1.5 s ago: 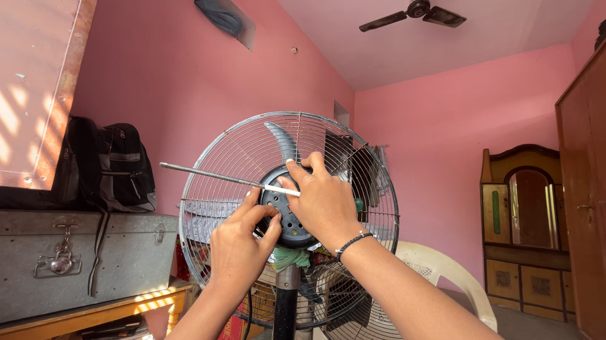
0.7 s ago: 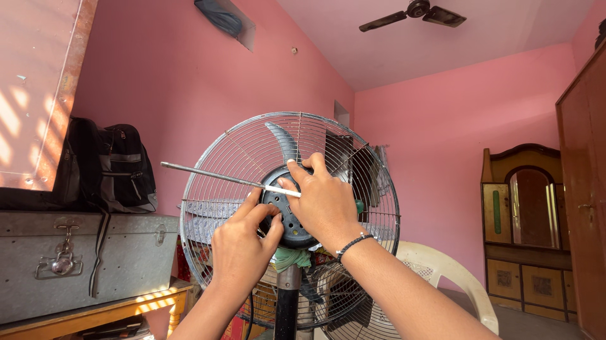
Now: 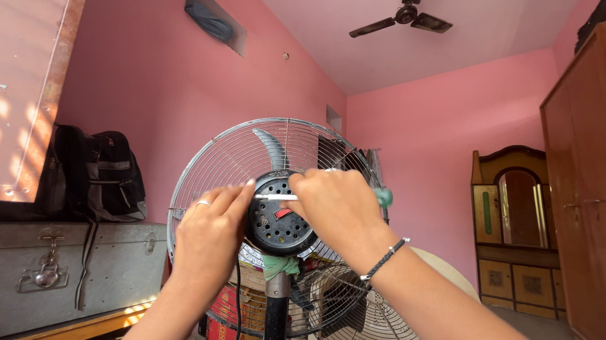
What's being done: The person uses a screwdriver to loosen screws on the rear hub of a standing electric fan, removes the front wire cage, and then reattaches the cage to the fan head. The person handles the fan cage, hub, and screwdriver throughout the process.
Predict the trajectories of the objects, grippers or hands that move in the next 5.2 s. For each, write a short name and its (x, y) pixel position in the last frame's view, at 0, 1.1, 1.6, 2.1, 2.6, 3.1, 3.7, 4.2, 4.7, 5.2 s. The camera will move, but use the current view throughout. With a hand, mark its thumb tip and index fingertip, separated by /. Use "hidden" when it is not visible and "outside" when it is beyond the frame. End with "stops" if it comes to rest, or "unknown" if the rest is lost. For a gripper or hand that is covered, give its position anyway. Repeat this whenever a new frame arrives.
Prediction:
green-handled screwdriver: (287, 197) (199, 275) (208, 274) (219, 270) (206, 273) (211, 298) (221, 269) (212, 276) (232, 255) (198, 245)
left hand: (241, 211)/(252, 179) (257, 243)/(253, 232) (255, 245)/(255, 237) (247, 258)/(263, 227) (253, 248)/(257, 230) (260, 251)/(243, 240) (254, 250)/(256, 233) (258, 243)/(245, 211) (255, 243)/(255, 205) (257, 236)/(249, 222)
right hand: (281, 206)/(303, 196) (288, 204)/(284, 200) (282, 208)/(278, 203) (280, 212)/(276, 208) (265, 236)/(261, 230) (264, 243)/(256, 223) (261, 243)/(255, 233) (268, 235)/(264, 230) (262, 237)/(256, 235) (257, 236)/(257, 228)

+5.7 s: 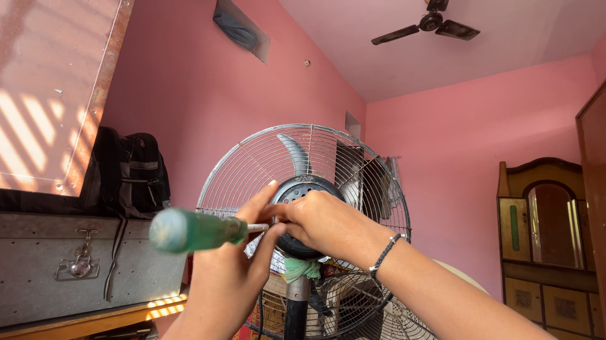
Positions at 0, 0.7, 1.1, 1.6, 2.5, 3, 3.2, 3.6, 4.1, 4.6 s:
green-handled screwdriver: (232, 230) (261, 197) (241, 217) (240, 210) (220, 199) (210, 200) (210, 199) (218, 197) (220, 202) (209, 221)
left hand: (282, 231)/(271, 189) (273, 218)/(265, 215) (280, 224)/(272, 212) (274, 217)/(267, 205) (262, 217)/(255, 188) (261, 215)/(249, 185) (260, 216)/(249, 177) (264, 214)/(252, 187) (266, 212)/(256, 186) (257, 219)/(253, 204)
right hand: (280, 229)/(265, 215) (286, 228)/(281, 222) (281, 226)/(264, 214) (274, 225)/(258, 209) (285, 226)/(275, 220) (283, 234)/(274, 220) (280, 226)/(272, 218) (277, 229)/(279, 217) (277, 230)/(282, 216) (308, 181)/(310, 151)

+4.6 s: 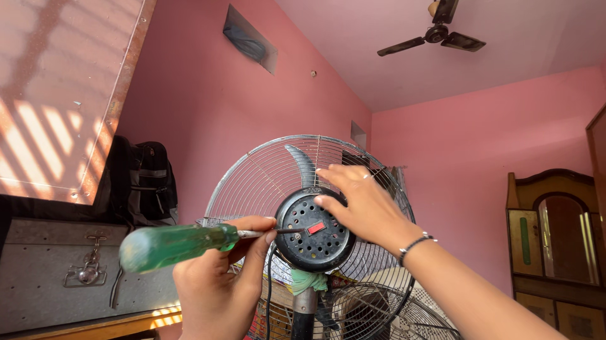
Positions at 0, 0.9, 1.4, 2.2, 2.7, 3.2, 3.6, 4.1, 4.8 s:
green-handled screwdriver: (224, 236) (240, 227) (244, 224) (248, 232) (252, 225) (254, 220) (255, 233) (265, 243) (261, 238)
left hand: (269, 235)/(266, 221) (272, 236)/(267, 214) (274, 233)/(271, 215) (277, 236)/(273, 212) (280, 233)/(276, 207) (281, 233)/(278, 205) (282, 238)/(278, 217) (287, 246)/(288, 229) (285, 243)/(284, 226)
right hand: (317, 198)/(319, 169) (312, 197)/(313, 185) stops

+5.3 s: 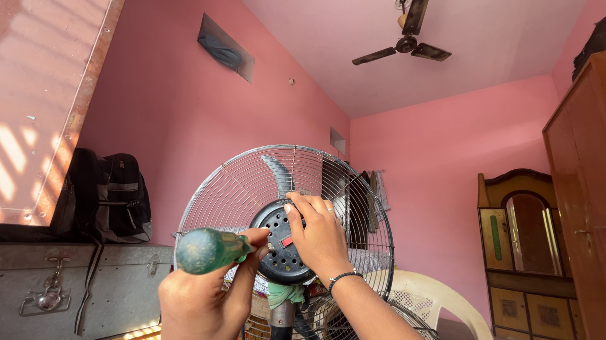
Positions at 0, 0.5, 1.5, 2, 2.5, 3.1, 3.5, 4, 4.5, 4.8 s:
green-handled screwdriver: (236, 247) (238, 244) (230, 250) (218, 236) (211, 229) (234, 254) (283, 303) (261, 284) (250, 270) (254, 264)
left hand: (262, 252)/(261, 234) (262, 251)/(261, 233) (261, 253)/(257, 235) (252, 244)/(239, 230) (245, 243)/(236, 221) (261, 256)/(244, 249) (268, 291)/(274, 278) (267, 287)/(261, 255) (267, 271)/(265, 246) (255, 267)/(251, 250)
right hand: (289, 208)/(289, 196) (289, 209)/(290, 197) (267, 258)/(251, 245) (261, 259)/(268, 243) (265, 250)/(252, 242) (271, 256)/(259, 251) (280, 252)/(260, 249) (282, 262)/(240, 250) (266, 265)/(255, 258) (269, 266)/(271, 255)

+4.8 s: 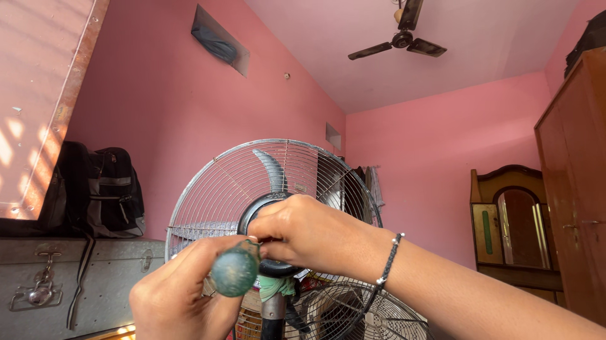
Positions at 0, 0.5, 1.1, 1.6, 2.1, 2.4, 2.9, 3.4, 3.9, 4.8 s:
green-handled screwdriver: (245, 255) (230, 254) (214, 239) (208, 234) (204, 229) (202, 225) (203, 227) (202, 226) (205, 231) (249, 172)
left hand: (247, 258)/(242, 241) (251, 251)/(238, 240) (242, 241)/(230, 225) (239, 241)/(229, 221) (238, 239)/(228, 216) (235, 239)/(225, 215) (236, 238)/(225, 216) (234, 236)/(225, 211) (237, 236)/(228, 217) (258, 264)/(239, 251)
right hand: (261, 257)/(264, 246) (249, 259)/(254, 245) (242, 253)/(230, 241) (241, 248)/(226, 232) (239, 248)/(231, 234) (245, 245)/(242, 239) (244, 245)/(231, 236) (242, 244)/(225, 230) (240, 247)/(214, 225) (269, 187)/(281, 192)

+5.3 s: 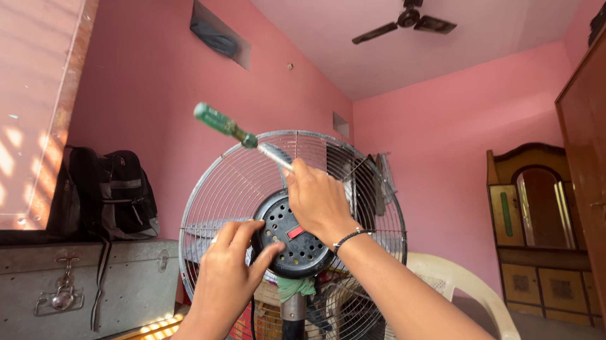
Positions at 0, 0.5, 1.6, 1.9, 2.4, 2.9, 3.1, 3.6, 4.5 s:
green-handled screwdriver: (269, 154) (270, 147) (261, 145) (267, 141) (277, 143) (283, 145) (283, 148) (284, 151) (279, 149)
left hand: (279, 249)/(258, 226) (281, 246)/(265, 228) (272, 225)/(267, 220) (273, 221)/(268, 213) (274, 222)/(270, 214) (267, 224)/(266, 216) (275, 223)/(268, 220) (278, 225)/(272, 223) (273, 223)/(261, 220)
right hand: (286, 173)/(296, 178) (287, 167)/(296, 172) (281, 159)/(291, 162) (286, 153)/(296, 158) (297, 154)/(302, 158) (303, 156)/(306, 160) (302, 158)/(306, 161) (303, 159)/(306, 163) (298, 156)/(303, 164)

